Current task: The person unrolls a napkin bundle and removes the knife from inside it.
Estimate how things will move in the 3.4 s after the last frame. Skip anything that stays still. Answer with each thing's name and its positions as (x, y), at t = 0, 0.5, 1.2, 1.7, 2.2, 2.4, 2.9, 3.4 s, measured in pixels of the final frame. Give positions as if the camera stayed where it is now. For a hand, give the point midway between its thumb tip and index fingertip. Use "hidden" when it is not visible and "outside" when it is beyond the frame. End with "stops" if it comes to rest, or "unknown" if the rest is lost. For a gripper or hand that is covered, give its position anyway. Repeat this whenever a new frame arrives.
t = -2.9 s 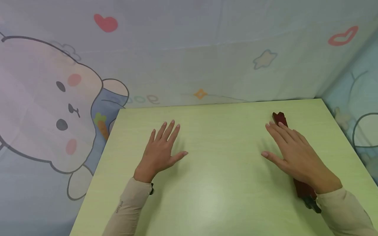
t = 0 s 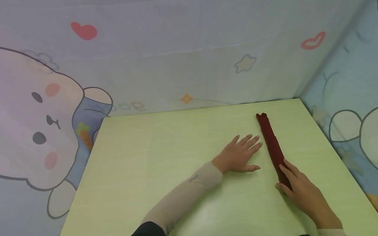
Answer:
left hand: (255, 153) (269, 161) (275, 164) unknown

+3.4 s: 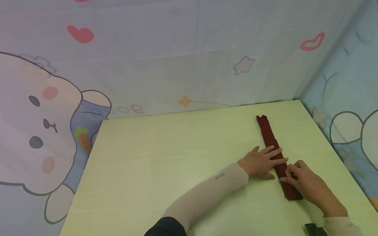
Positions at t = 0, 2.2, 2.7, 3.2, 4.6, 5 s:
dark red cloth napkin: (276, 156) (284, 168) (284, 168) (284, 169) (280, 171) (277, 170)
left hand: (274, 166) (282, 172) (288, 171) (288, 170) (278, 170) (271, 170)
right hand: (278, 176) (294, 177) (295, 178) (295, 179) (294, 182) (294, 182)

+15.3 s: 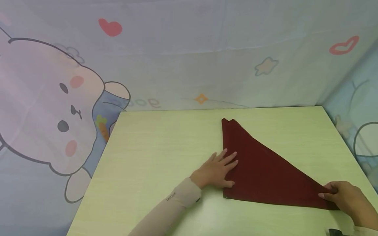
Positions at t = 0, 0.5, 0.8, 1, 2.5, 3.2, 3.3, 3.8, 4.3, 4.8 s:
dark red cloth napkin: hidden (259, 171) (260, 171) (259, 171) (254, 170) (253, 170) stops

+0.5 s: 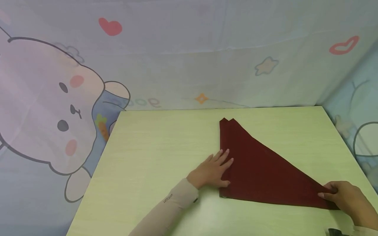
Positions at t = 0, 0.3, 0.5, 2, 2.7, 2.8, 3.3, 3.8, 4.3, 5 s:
dark red cloth napkin: (259, 170) (259, 170) (259, 171) (254, 170) (252, 170) (252, 170) (252, 170) (251, 169) stops
left hand: (228, 167) (227, 167) (229, 166) (219, 167) (214, 166) (214, 166) (222, 168) (218, 167) (213, 166) (205, 165)

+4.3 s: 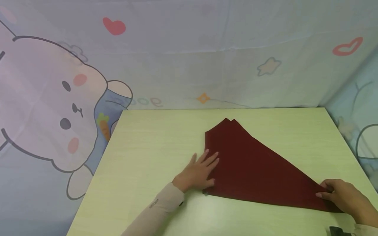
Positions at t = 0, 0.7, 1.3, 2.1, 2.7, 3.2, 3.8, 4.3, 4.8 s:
silver table knife: hidden (203, 165) (203, 166) (201, 165) (197, 165) (191, 165) (191, 165) (190, 165) (188, 164)
left hand: (214, 166) (206, 164) (208, 164) (207, 164) (203, 163) (196, 162) (199, 163) (199, 165) (194, 163)

